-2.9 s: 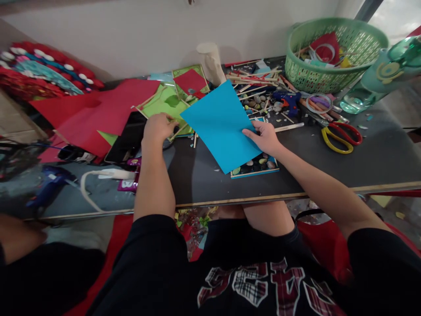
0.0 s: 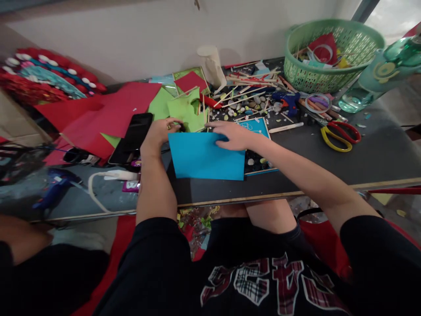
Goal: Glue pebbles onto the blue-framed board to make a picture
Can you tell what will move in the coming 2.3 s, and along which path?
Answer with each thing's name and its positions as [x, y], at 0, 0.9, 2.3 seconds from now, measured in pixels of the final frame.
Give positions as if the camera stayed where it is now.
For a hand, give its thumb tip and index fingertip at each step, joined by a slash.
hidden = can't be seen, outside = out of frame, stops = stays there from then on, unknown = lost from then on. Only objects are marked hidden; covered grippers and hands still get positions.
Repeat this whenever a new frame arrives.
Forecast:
left hand: [179, 127]/[181, 125] [151, 103]/[150, 117] [185, 132]/[185, 136]
right hand: [215, 144]/[207, 139] [206, 142]/[202, 136] [205, 136]/[199, 132]

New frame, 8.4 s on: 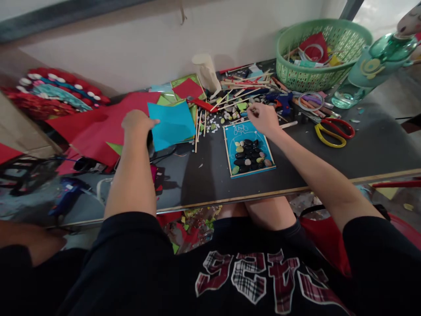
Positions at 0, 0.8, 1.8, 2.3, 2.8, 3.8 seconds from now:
small green paper scrap: [242, 106] [242, 106] [243, 105] [235, 118] [234, 127] [235, 136]
small dark pebble: [255, 112] [262, 122] [260, 122] hidden hidden hidden
left hand: [176, 94]/[172, 105] [215, 106]/[217, 102] [242, 100]/[242, 105] [238, 119]/[236, 128] [235, 124]/[241, 118] [237, 130]/[238, 131]
right hand: [248, 112]/[245, 114] [256, 119]/[254, 118] [255, 122]/[251, 121] [238, 127]/[239, 119] [239, 125]/[234, 120] [238, 130]/[234, 131]

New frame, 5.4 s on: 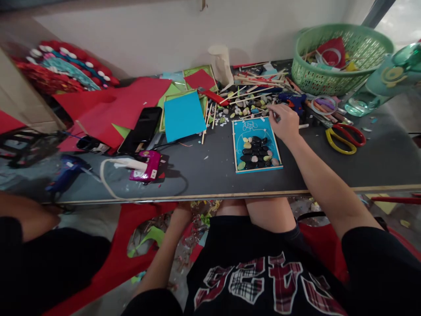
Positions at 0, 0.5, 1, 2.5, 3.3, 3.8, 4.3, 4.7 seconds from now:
white tape roll: [324, 105] [324, 105] [324, 105] [324, 105] [324, 105] [322, 103] [289, 96] [271, 106]
small dark pebble: [276, 117] [270, 125] [268, 127] [279, 118] [277, 114] [282, 112] [288, 109] [270, 120]
right hand: [271, 113]/[263, 108] [261, 122]/[257, 123] [258, 125]/[255, 126] [273, 114]/[271, 115] [268, 112]/[269, 110] [308, 109]/[316, 103] [275, 109]/[277, 109] [263, 119]/[263, 121]

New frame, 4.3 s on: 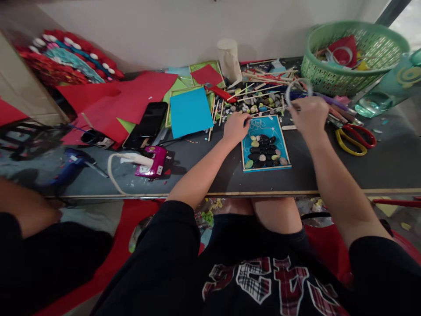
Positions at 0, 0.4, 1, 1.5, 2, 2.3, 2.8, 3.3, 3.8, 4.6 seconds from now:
white tape roll: [299, 95] [280, 104] [280, 102] [281, 102] [281, 102] [281, 101] [282, 103] stops
small dark pebble: [297, 108] [278, 119] stops
left hand: [247, 120]/[251, 120] [238, 123]/[247, 121] [224, 109]/[223, 105] [226, 103]/[218, 104] [225, 96]/[220, 100] [217, 93]/[216, 102] [232, 101]/[226, 103] [222, 107]/[220, 109] [216, 110]/[217, 110] [234, 108]/[227, 108]
right hand: [284, 107]/[285, 108] [271, 118]/[270, 119] [272, 118]/[271, 118] stops

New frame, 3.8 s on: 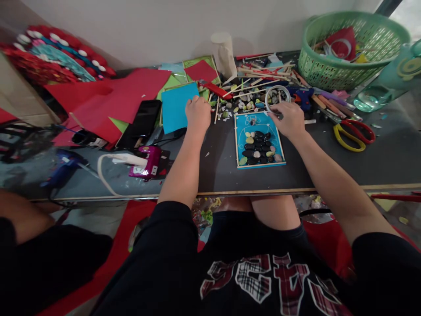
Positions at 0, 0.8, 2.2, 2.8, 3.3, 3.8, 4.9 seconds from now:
red utility knife: [218, 90] [218, 90] [204, 99] [205, 103] [205, 105] hidden hidden
left hand: [211, 107]/[213, 107] [230, 105]/[223, 105] [203, 96]/[208, 100] [229, 93]/[230, 94] [225, 80]/[222, 73] [222, 94]/[211, 90] [211, 97]/[205, 91]

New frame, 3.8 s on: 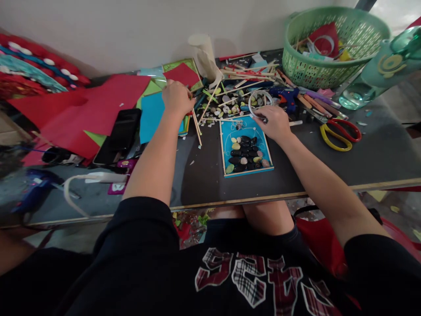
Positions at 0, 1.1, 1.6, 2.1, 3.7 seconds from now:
left hand: [206, 98]/[196, 94] [195, 102]/[188, 95] [193, 102]/[190, 95] unknown

